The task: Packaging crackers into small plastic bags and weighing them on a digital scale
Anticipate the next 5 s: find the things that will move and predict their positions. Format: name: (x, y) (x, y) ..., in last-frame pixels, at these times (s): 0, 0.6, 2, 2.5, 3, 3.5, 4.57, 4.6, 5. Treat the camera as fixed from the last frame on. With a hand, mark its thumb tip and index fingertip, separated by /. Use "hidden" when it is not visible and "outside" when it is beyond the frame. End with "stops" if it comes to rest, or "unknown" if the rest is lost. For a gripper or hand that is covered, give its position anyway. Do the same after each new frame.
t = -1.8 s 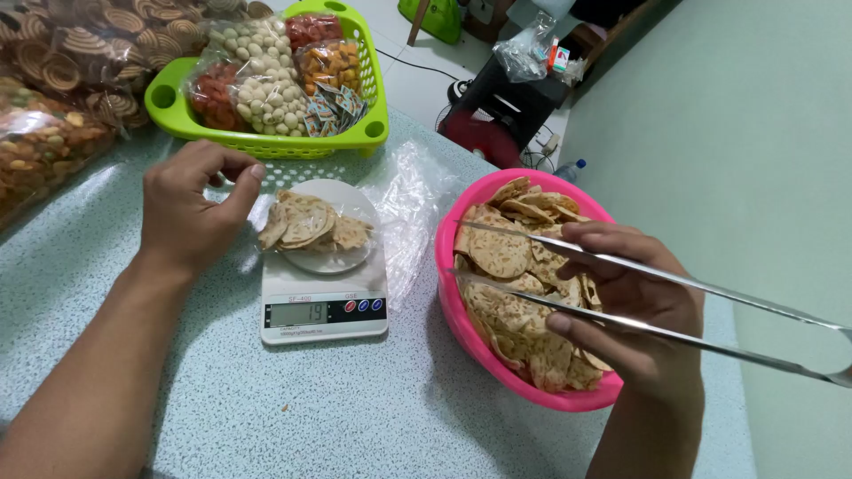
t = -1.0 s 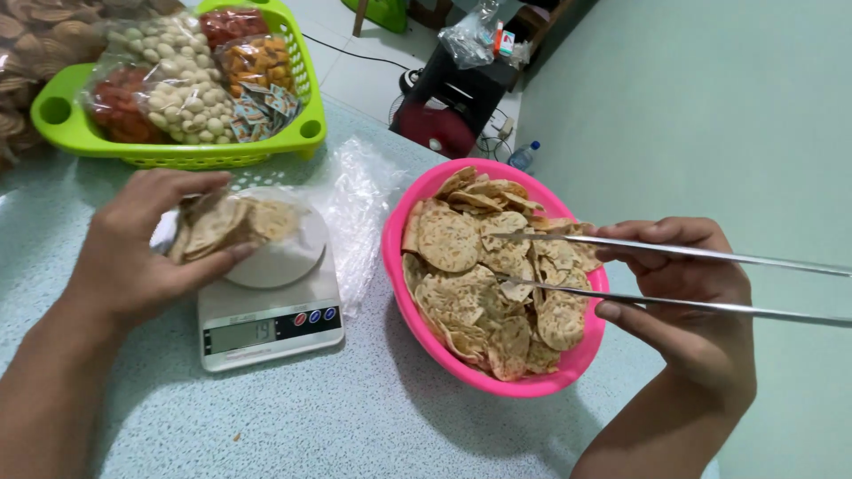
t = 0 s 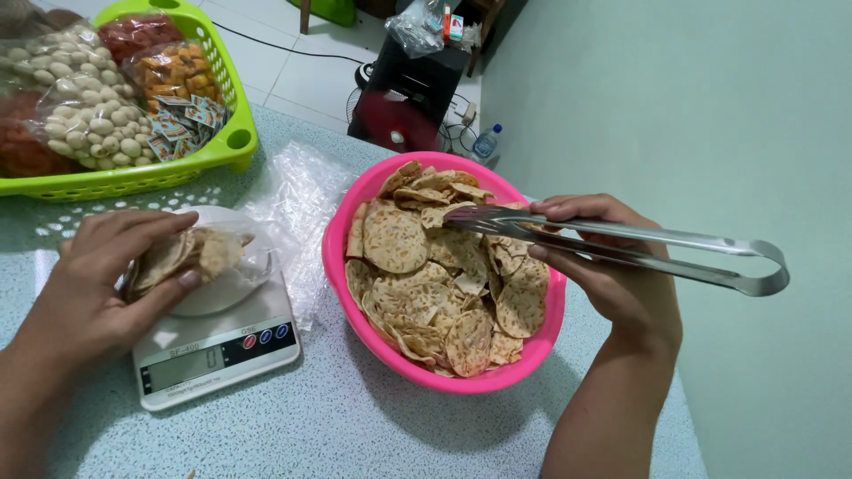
metal tongs: (619, 245) (526, 349) (350, 398) (329, 405) (301, 429) (500, 354) (598, 245) (586, 250) (506, 350)
small clear bag of crackers: (193, 258) (192, 274) (239, 290) (225, 304) (242, 322) (222, 273) (187, 260) stops
round speckled cracker: (446, 214) (296, 261) (228, 281) (188, 298) hidden hidden hidden hidden hidden
left hand: (192, 284)/(192, 220) (207, 303)/(195, 233) (271, 337)/(230, 221) (266, 347)/(239, 269) (265, 321)/(261, 269) (245, 277)/(230, 222) (71, 224)/(89, 208) stops
right hand: (536, 254)/(553, 217) (424, 336)/(437, 317) (322, 385)/(295, 369) (307, 406)/(285, 384) (281, 405)/(254, 392) (501, 397)/(529, 342) (515, 254)/(575, 184) (507, 257)/(563, 187) (384, 356)/(423, 267)

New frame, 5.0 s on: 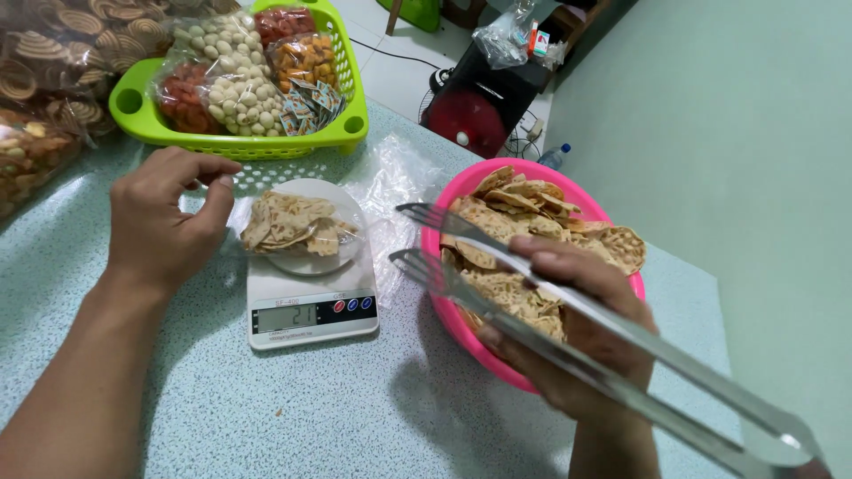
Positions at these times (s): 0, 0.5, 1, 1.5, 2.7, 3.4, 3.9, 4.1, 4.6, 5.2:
metal tongs: (612, 353) (381, 451) (384, 455) (763, 430) (646, 246) (648, 295) (643, 284) (669, 276) (708, 253) (702, 214)
pink bowl of crackers: (530, 274) (530, 274) (530, 274) (530, 274) (484, 203) stops
left hand: (221, 178)/(236, 168) (234, 184)/(248, 176) (233, 184)/(247, 176) (235, 181)/(246, 174) (307, 178)/(307, 181) (307, 195)/(312, 192) (323, 258)/(315, 206) (318, 278)/(317, 192) (297, 283)/(304, 200) (305, 280)/(303, 202)
right hand: (484, 338)/(541, 262) (350, 467)/(380, 444) (373, 463)/(377, 406) (760, 463)/(789, 419) (625, 217)/(632, 198) (669, 292)/(631, 276) (668, 280)/(632, 263) (698, 269)/(639, 255) (636, 252)/(672, 215) (626, 192)/(654, 186)

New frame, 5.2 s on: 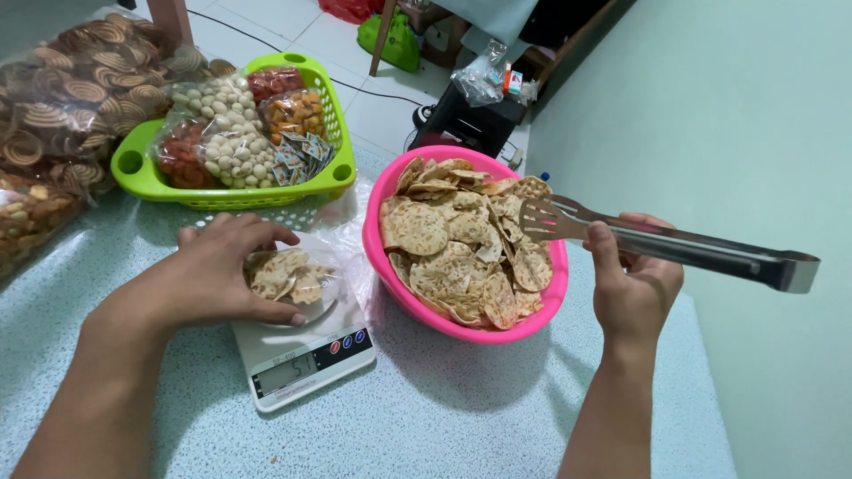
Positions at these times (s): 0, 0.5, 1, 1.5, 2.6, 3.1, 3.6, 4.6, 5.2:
metal tongs: (666, 245) (779, 348) (697, 246) (643, 243) (589, 256) (563, 260) (559, 279) (519, 328) (723, 254)
small clear bag of crackers: (289, 277) (291, 276) (291, 280) (290, 278) (298, 266) (318, 294) (334, 297) (344, 297) (274, 273)
round speckled cracker: hidden hidden hidden hidden (413, 287) (399, 303) (380, 298) hidden hidden
left hand: (299, 322)/(295, 245) (306, 287)/(294, 243) (309, 276)/(299, 249) (311, 276)/(297, 252) (312, 309)/(311, 229) (331, 337)/(342, 254) (350, 340)/(361, 263) (362, 331)/(371, 267) (308, 264)/(295, 227)
right hand: (597, 227)/(622, 219) (794, 316)/(761, 316) (653, 234)/(647, 213) (579, 238)/(593, 213) (530, 256)/(515, 251) (528, 258)/(505, 256) (488, 275)/(479, 268) (414, 314)/(440, 283) (755, 245)/(711, 239)

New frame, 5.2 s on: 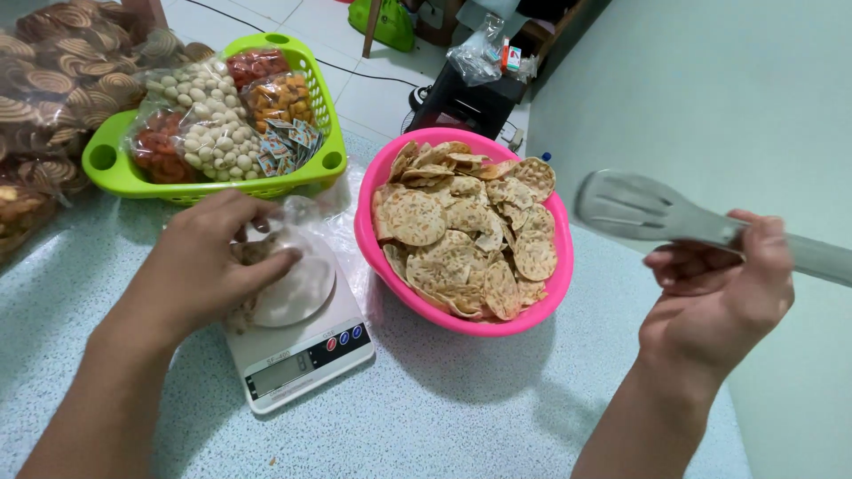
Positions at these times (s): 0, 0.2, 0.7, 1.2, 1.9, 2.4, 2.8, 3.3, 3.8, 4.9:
metal tongs: (739, 237) (734, 246) (636, 267) (640, 269) (588, 349) (578, 368) (570, 377) (614, 352) (657, 292) (709, 237)
small clear bag of crackers: (264, 270) (266, 273) (249, 282) (249, 282) (289, 299) (298, 314) (294, 321) (285, 307) (281, 283) (276, 293)
left hand: (298, 259)/(284, 221) (313, 285)/(294, 209) (117, 141)/(174, 161) (220, 203)/(222, 188) (278, 346)/(306, 268) (292, 360)/(318, 299) (296, 361)/(328, 303) (277, 348)/(306, 289) (293, 318)/(301, 227) (253, 265)/(257, 214)
right hand: (775, 227)/(725, 221) (763, 236)/(708, 223) (654, 253)/(619, 230) (660, 258)/(626, 236) (505, 368)/(505, 308) (479, 392)/(480, 320) (479, 397)/(475, 334) (530, 371)/(539, 309) (570, 282)/(596, 218) (648, 240)/(709, 188)

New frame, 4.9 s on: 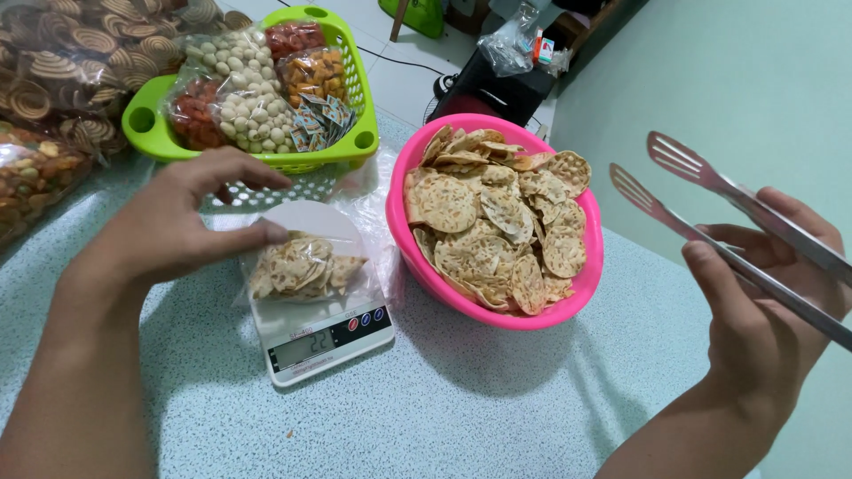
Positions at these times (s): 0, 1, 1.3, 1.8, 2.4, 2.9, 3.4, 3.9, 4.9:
metal tongs: (759, 246) (596, 351) (586, 357) (580, 367) (571, 365) (582, 359) (588, 324) (554, 254) (573, 244)
small clear bag of crackers: (304, 270) (311, 268) (318, 277) (321, 290) (333, 276) (332, 255) (343, 265) (355, 268) (348, 261)
left hand: (284, 240)/(288, 189) (293, 321)/(329, 241) (317, 331)/(347, 265) (308, 324)/(359, 280) (348, 315)/(367, 259) (363, 281)/(365, 220) (389, 301)/(387, 227) (385, 333)/(390, 202) (357, 316)/(374, 193)
right hand: (691, 244)/(763, 195) (489, 360)/(502, 287) (474, 370)/(482, 283) (464, 382)/(471, 293) (460, 370)/(477, 291) (460, 322)/(488, 272) (466, 323)/(489, 263) (496, 263)/(497, 229) (530, 256)/(526, 217)

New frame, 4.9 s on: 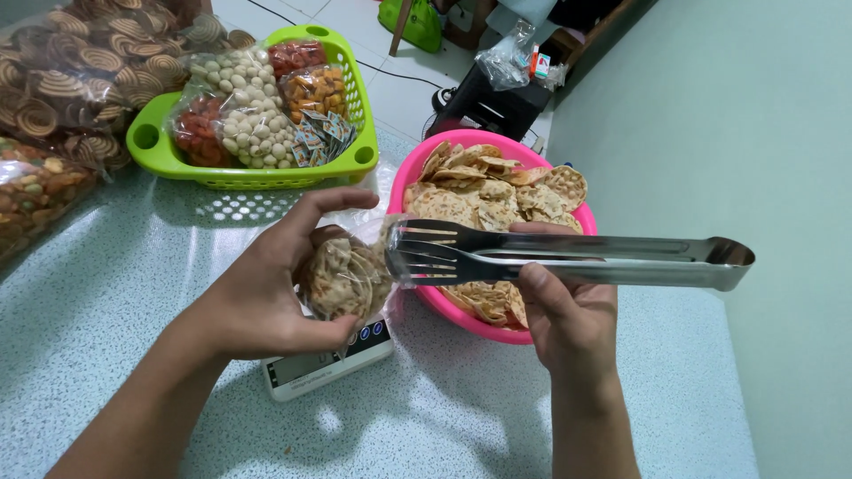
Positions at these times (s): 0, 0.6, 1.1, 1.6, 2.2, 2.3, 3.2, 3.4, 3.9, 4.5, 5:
metal tongs: (570, 258) (604, 314) (578, 342) (554, 345) (570, 335) (570, 332) (688, 250) (680, 251) (679, 253) (739, 241) (686, 228)
small clear bag of crackers: (347, 275) (345, 263) (341, 260) (348, 271) (338, 265) (343, 263) (318, 230) (316, 226) (308, 221) stops
left hand: (356, 330)/(374, 208) (350, 318)/(364, 227) (348, 312)/(364, 224) (360, 338)/(380, 212) (350, 314)/(357, 239) (351, 313)/(358, 230) (354, 280)/(346, 207) (351, 281)/(330, 211) (348, 264)/(324, 203) (346, 260)/(322, 200) (345, 257)/(323, 200)
right hand: (527, 270)/(523, 231) (513, 331)/(545, 240) (484, 358)/(522, 262) (467, 346)/(502, 273) (481, 353)/(525, 255) (485, 345)/(522, 256) (620, 255)/(617, 226) (609, 259)/(606, 230) (594, 241)/(633, 193) (675, 220)/(701, 213) (635, 201)/(649, 206)

